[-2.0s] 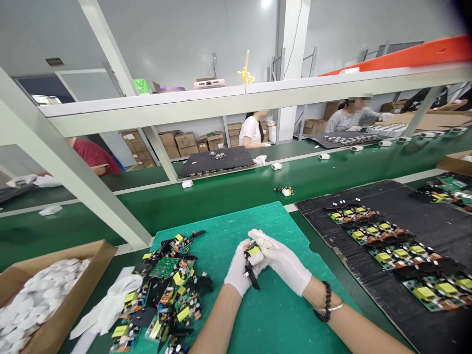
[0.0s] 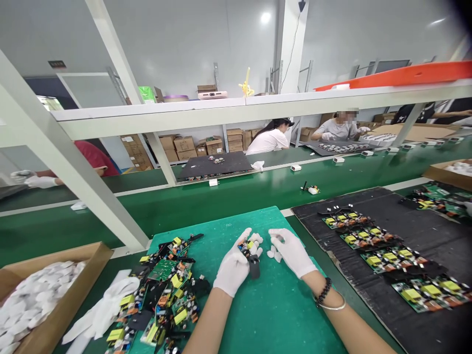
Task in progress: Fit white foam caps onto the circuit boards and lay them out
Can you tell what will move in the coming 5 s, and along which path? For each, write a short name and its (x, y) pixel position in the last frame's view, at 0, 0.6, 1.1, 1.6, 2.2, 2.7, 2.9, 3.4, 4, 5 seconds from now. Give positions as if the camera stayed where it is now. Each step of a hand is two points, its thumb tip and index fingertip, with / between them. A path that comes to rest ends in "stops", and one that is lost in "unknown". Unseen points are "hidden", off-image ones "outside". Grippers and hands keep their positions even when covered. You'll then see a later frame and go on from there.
circuit board with yellow transformer and black flap: (249, 253) (254, 250) (255, 250) (261, 254) (262, 257) (266, 258) stops
round white foam cap: hidden (246, 245) (247, 245) (253, 249) (254, 251) (259, 250) stops
left hand: (246, 258)/(249, 229) (244, 239)/(248, 231) (247, 240)/(252, 233) (251, 241)/(256, 234) (251, 241)/(258, 239) (254, 244)/(263, 237) (256, 246)/(263, 239) (261, 251)/(267, 239) stops
right hand: (272, 241)/(270, 234) (279, 244)/(277, 241) (281, 239)/(280, 235) (260, 261)/(252, 236) (259, 261)/(250, 241) (260, 260)/(254, 240) stops

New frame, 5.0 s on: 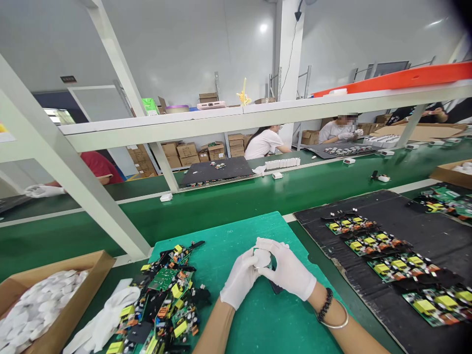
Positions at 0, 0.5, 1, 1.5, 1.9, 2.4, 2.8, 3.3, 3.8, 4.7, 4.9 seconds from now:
left hand: (264, 261)/(267, 251) (259, 251)/(265, 247) (256, 250)/(263, 251) (257, 249)/(264, 247) (256, 249)/(264, 246) (258, 251)/(265, 249) (260, 253)/(265, 249) stops

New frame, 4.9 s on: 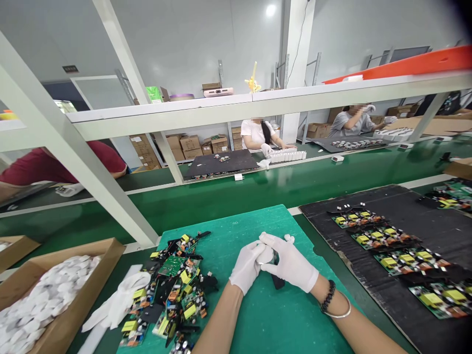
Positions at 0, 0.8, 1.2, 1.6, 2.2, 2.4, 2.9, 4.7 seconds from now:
left hand: (267, 246)/(270, 243) (270, 247)/(269, 241) (267, 247)/(263, 248) (264, 245)/(265, 241) (267, 248)/(266, 244) (268, 248)/(265, 247) (274, 257)/(267, 245) (261, 250)/(266, 236)
right hand: (266, 265)/(260, 238) (266, 267)/(252, 245) (265, 268)/(257, 238) (264, 267)/(255, 238) (264, 268)/(253, 241) (263, 269)/(253, 241) (264, 269)/(259, 236) (263, 270)/(254, 239)

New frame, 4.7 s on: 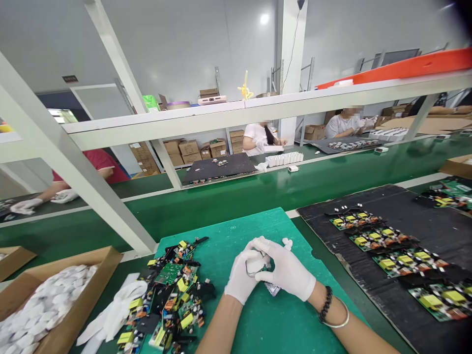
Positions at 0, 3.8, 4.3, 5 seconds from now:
circuit board with yellow transformer and black flap: (266, 265) (253, 211) (232, 208) (259, 201)
left hand: (257, 255)/(262, 241) (256, 256)/(254, 240) (248, 251)/(243, 227) (250, 249)/(255, 238)
right hand: (260, 276)/(249, 244) (256, 208)/(260, 205) (246, 213)/(243, 208) (262, 244)/(255, 242)

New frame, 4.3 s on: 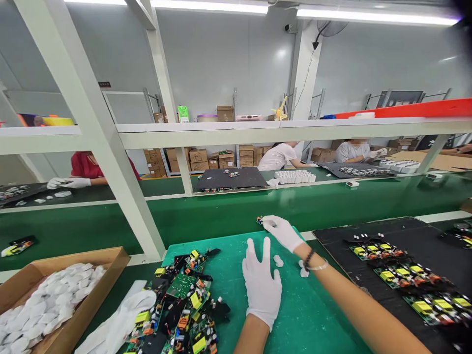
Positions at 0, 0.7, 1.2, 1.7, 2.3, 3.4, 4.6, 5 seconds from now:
circuit board with yellow transformer and black flap: (261, 220) (403, 207) stops
left hand: (270, 269)/(267, 242) (273, 267)/(279, 256) (278, 269)/(288, 260) (278, 268)/(288, 259) (284, 270)/(292, 269) (291, 281)/(306, 278) (285, 269)/(298, 261) (288, 272)/(291, 251)
right hand: (266, 227)/(262, 222) (289, 263)/(280, 260) (299, 266)/(297, 271) (302, 265)/(302, 276) (300, 270)/(296, 277) (307, 280)/(306, 284) (290, 267)/(285, 269) (287, 268)/(285, 267)

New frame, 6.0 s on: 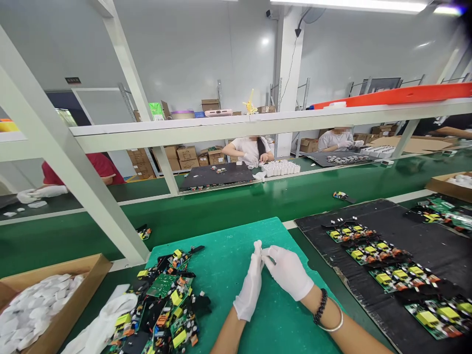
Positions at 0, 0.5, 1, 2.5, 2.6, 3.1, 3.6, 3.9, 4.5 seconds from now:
left hand: (254, 262)/(268, 247) (257, 262)/(268, 247) (251, 252)/(260, 242) (262, 261)/(259, 246) (261, 261)/(260, 246) (246, 254)/(258, 241) (256, 252)/(270, 251) (245, 250)/(257, 243) (257, 251)/(259, 244)
right hand: (266, 255)/(263, 256) (265, 257)/(267, 260) (261, 266)/(259, 273) (269, 259)/(269, 264) (268, 258)/(268, 264) (261, 266)/(260, 271) (261, 270)/(259, 277) (270, 249)/(265, 244) (262, 255)/(255, 244)

